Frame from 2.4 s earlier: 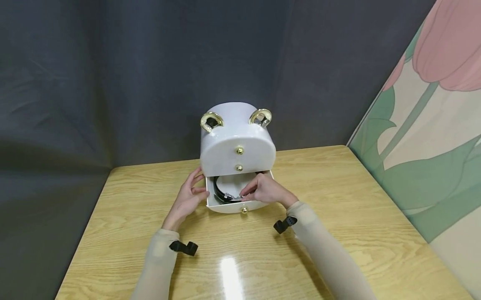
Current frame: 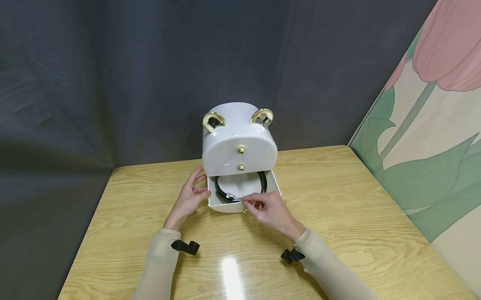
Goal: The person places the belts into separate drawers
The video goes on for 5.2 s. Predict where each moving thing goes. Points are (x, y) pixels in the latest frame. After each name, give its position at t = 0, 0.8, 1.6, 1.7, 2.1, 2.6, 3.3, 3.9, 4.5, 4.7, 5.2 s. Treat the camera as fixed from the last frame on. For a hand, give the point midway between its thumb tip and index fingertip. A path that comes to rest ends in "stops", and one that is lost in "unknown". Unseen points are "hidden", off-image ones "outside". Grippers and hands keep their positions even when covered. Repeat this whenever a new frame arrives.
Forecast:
white drawer with gold knob: (241, 197) (242, 196) (242, 194) (243, 193) (242, 193) (242, 192) (241, 191) (241, 190) stops

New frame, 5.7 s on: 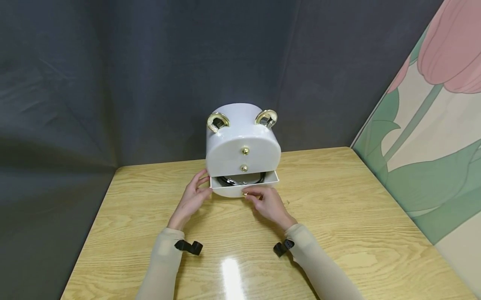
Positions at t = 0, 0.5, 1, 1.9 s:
right hand: (249, 194) (249, 192) (248, 189) (249, 184)

